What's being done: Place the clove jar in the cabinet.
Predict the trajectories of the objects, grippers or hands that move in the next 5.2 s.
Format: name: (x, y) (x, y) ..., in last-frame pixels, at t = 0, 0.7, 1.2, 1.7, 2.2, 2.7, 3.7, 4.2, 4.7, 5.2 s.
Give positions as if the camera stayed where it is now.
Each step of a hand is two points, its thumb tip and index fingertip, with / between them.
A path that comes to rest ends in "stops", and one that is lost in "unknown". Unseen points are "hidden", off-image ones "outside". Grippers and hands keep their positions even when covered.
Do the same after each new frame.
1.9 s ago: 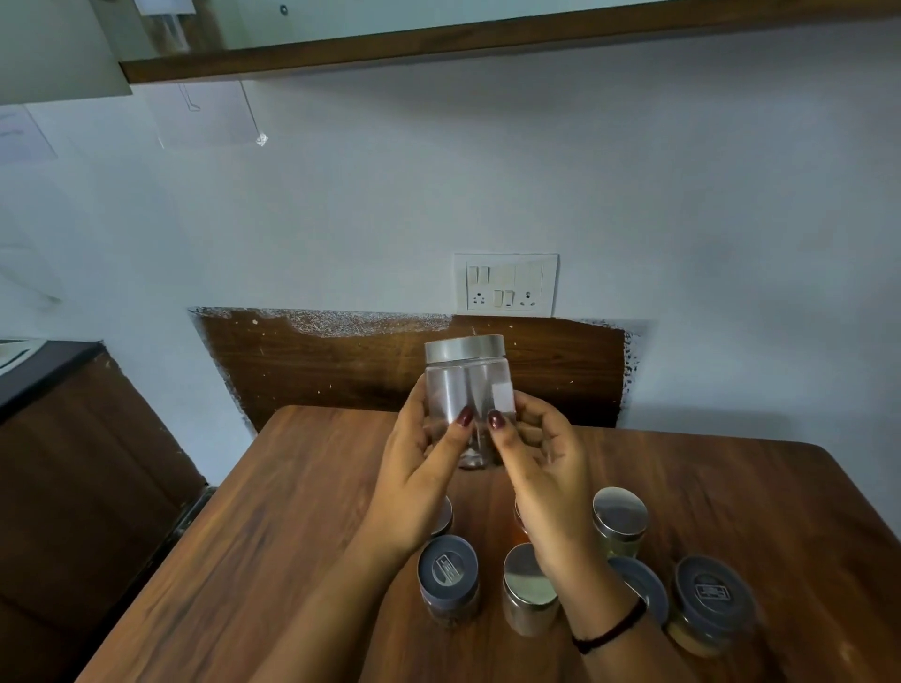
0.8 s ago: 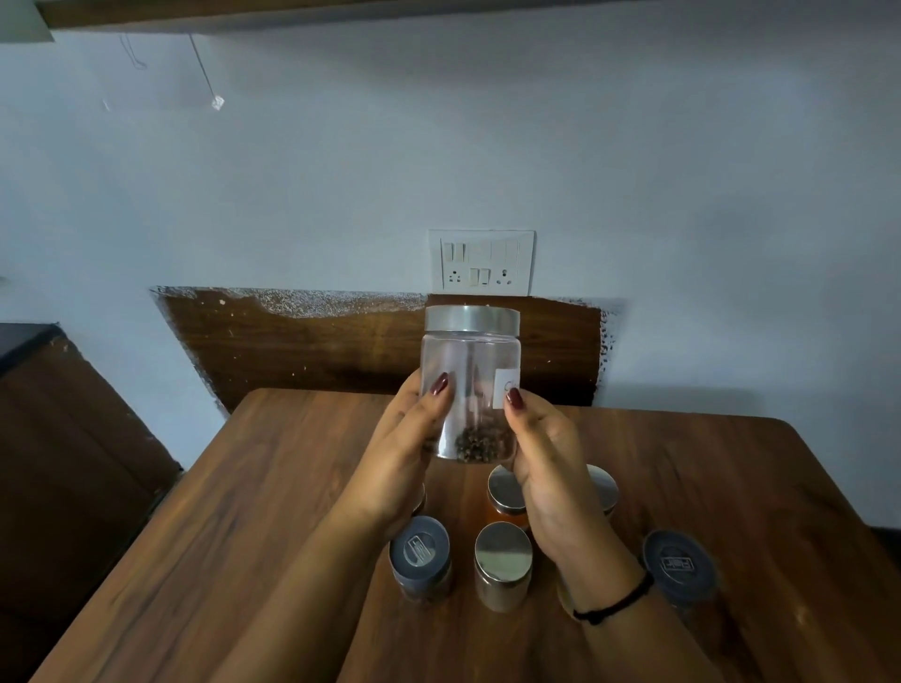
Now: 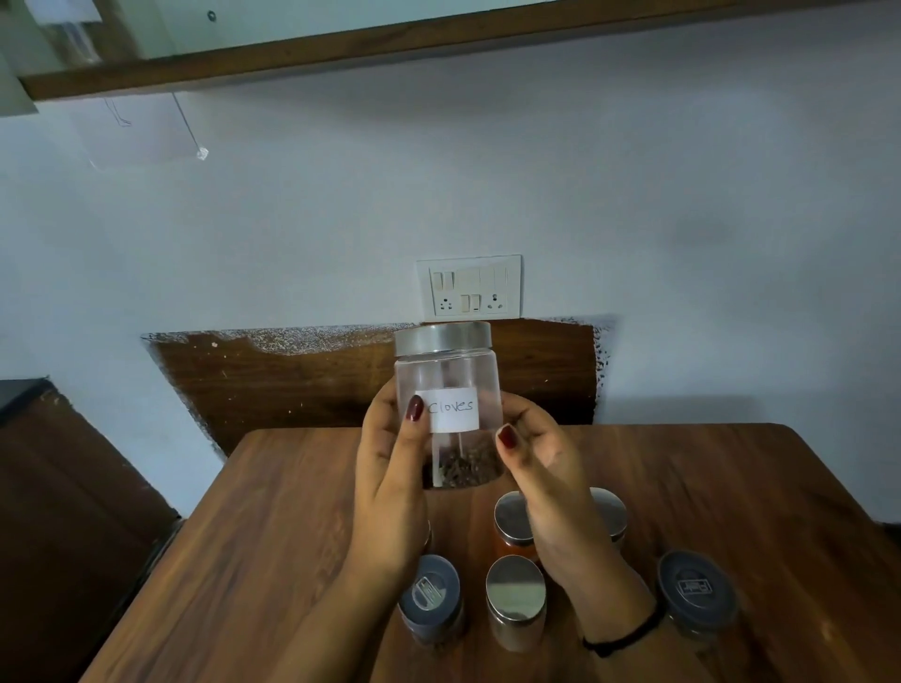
clove jar with steel lid: (449, 406) (408, 367) (209, 135) outside outside outside outside outside outside outside
left hand: (426, 412)/(431, 381) (396, 393)/(365, 335) (196, 187)/(149, 108) outside outside (144, 26)/outside (140, 35)/(126, 4) (138, 37)/outside (96, 14)/outside (119, 53)/(174, 73)
right hand: (499, 424)/(483, 395) (430, 395)/(429, 363) (248, 190)/(272, 139) outside outside (160, 1)/outside (162, 7)/(217, 36) (160, 8)/(216, 35) outside (236, 71)/(210, 104)

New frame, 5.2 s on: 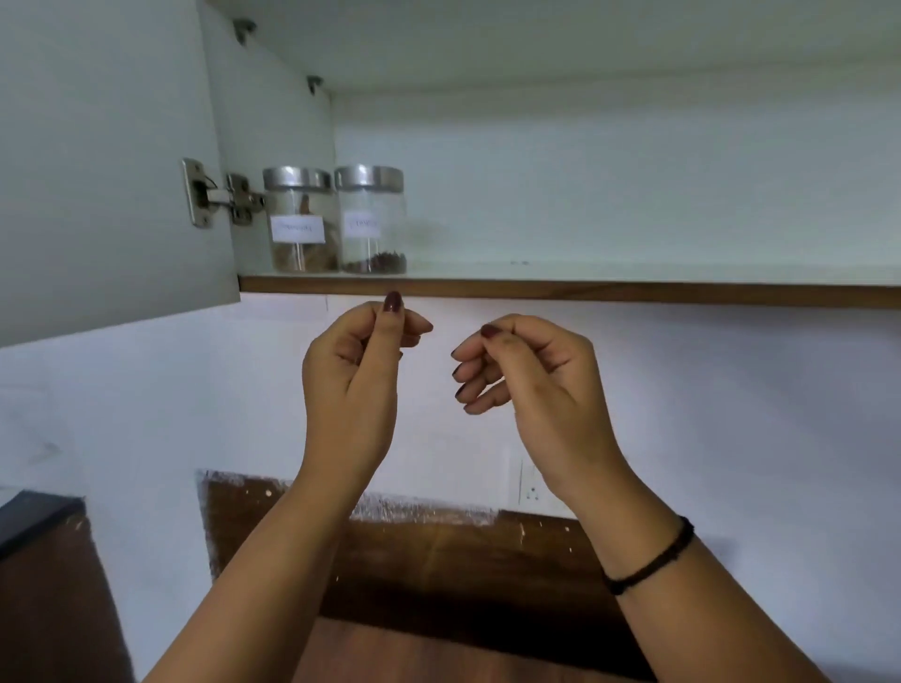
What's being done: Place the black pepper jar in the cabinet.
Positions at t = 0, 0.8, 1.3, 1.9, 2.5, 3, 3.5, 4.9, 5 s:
left hand: (385, 304)/(425, 322) (463, 649)/(493, 665) outside outside outside outside outside outside outside
right hand: (494, 333)/(458, 357) (541, 675)/outside outside outside outside outside outside outside outside

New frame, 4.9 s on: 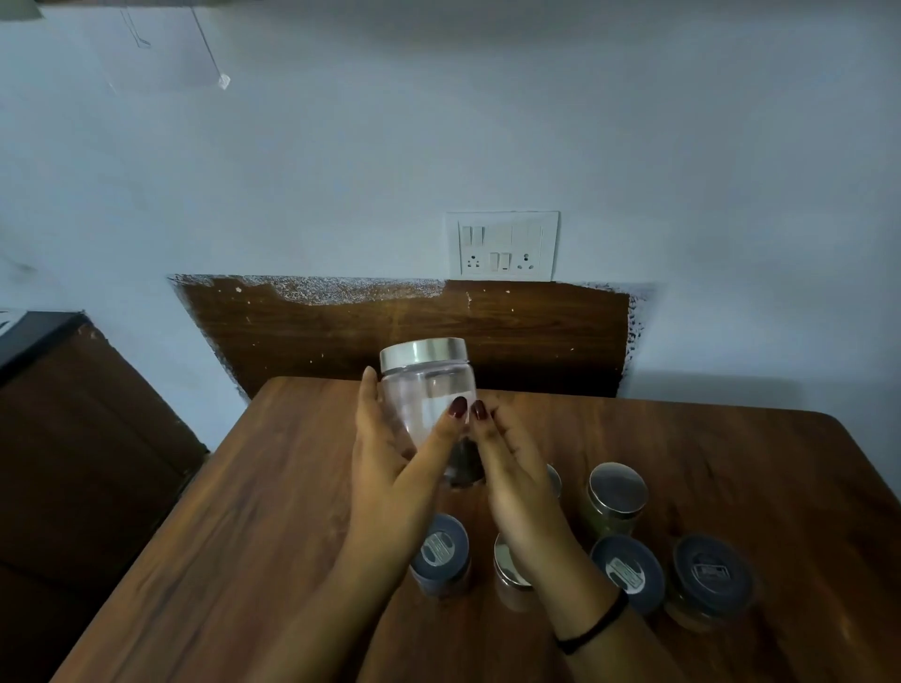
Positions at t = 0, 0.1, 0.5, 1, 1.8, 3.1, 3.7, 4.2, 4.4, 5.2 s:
black pepper jar with steel lid: (434, 408) (436, 411) (435, 433) (402, 399) (399, 390) (338, 236) outside outside outside outside
left hand: (466, 413)/(385, 357) (456, 415)/(404, 366) (409, 439)/(438, 406) (403, 382)/(378, 352) (378, 371)/(406, 351) (371, 296)/(332, 197) outside outside outside outside
right hand: (471, 421)/(446, 405) (483, 420)/(456, 400) (486, 461)/(437, 448) (416, 420)/(419, 400) (439, 407)/(432, 405) (348, 274)/(383, 250) outside outside outside outside

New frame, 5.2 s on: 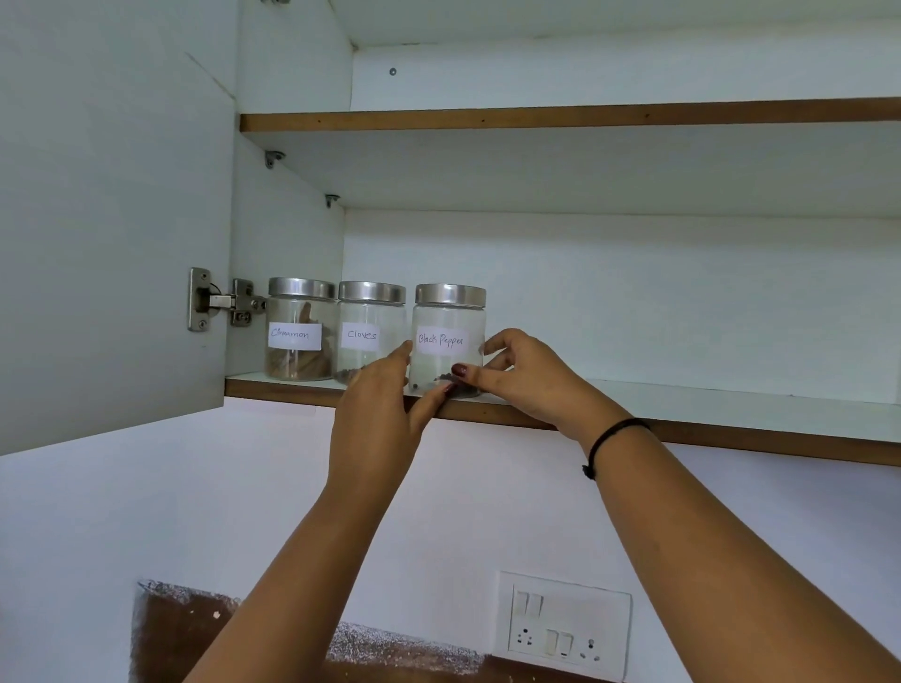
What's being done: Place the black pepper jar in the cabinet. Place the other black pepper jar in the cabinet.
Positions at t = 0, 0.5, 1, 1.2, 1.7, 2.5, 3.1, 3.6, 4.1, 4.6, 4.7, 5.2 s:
left hand: (449, 377)/(419, 339) (431, 366)/(404, 338) (429, 371)/(411, 353) (412, 372)/(416, 373) (471, 494)/(492, 504) outside outside outside outside outside outside outside
right hand: (454, 362)/(480, 345) (448, 361)/(482, 370) (448, 346)/(486, 374) (472, 351)/(497, 382) (545, 567)/(526, 590) outside outside outside outside outside outside outside

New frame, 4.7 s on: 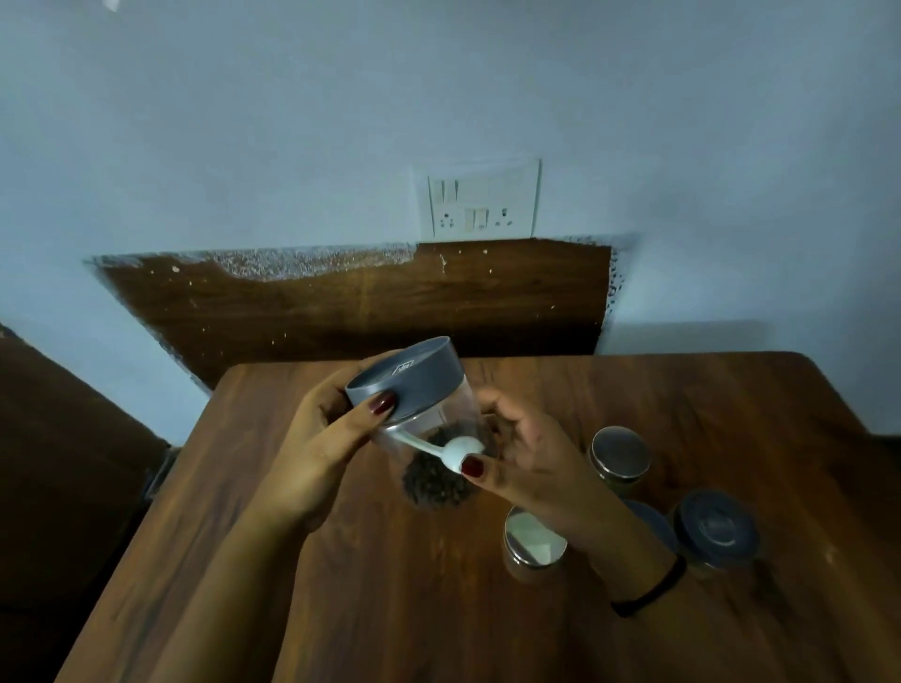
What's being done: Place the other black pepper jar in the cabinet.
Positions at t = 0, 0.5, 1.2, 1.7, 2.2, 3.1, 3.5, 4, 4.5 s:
black pepper jar with grey lid: (422, 421) (440, 382) (423, 266) (435, 269) (451, 268) (478, 304) (476, 318) (473, 286) (497, 279)
left hand: (383, 399)/(402, 362) (400, 338)/(421, 314) (452, 295)/(443, 265) (442, 260)/(451, 254) (483, 327)/(429, 269) (482, 305)/(467, 282) (522, 348)/(447, 272) (466, 308)/(449, 254) (490, 318)/(436, 240)
right hand: (454, 458)/(453, 403) (458, 418)/(455, 382) (417, 343)/(468, 265) (503, 278)/(460, 282) (484, 299)/(479, 281) (531, 287)/(479, 306) (495, 317)/(479, 307) (505, 342)/(466, 304) (488, 336)/(488, 290)

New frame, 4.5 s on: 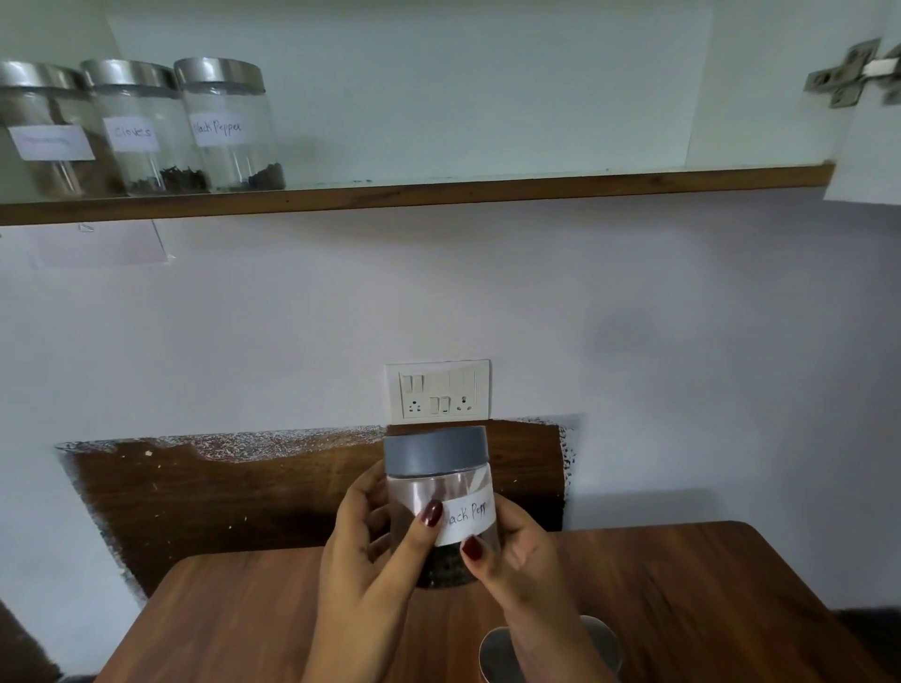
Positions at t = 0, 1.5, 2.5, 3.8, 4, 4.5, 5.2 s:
black pepper jar with grey lid: (442, 506) (434, 481) (311, 165) (309, 128) stops
left hand: (439, 531)/(403, 459) (417, 498)/(390, 427) (291, 216)/(257, 146) (301, 165)/(265, 121) (297, 161)/(265, 118) (276, 157)/(266, 134) (267, 155)/(277, 179)
right hand: (440, 543)/(443, 492) (452, 545)/(446, 468) (341, 228)/(364, 165) (341, 161)/(366, 163) (337, 168)/(367, 171) (335, 159)/(360, 153) (359, 152)/(362, 190)

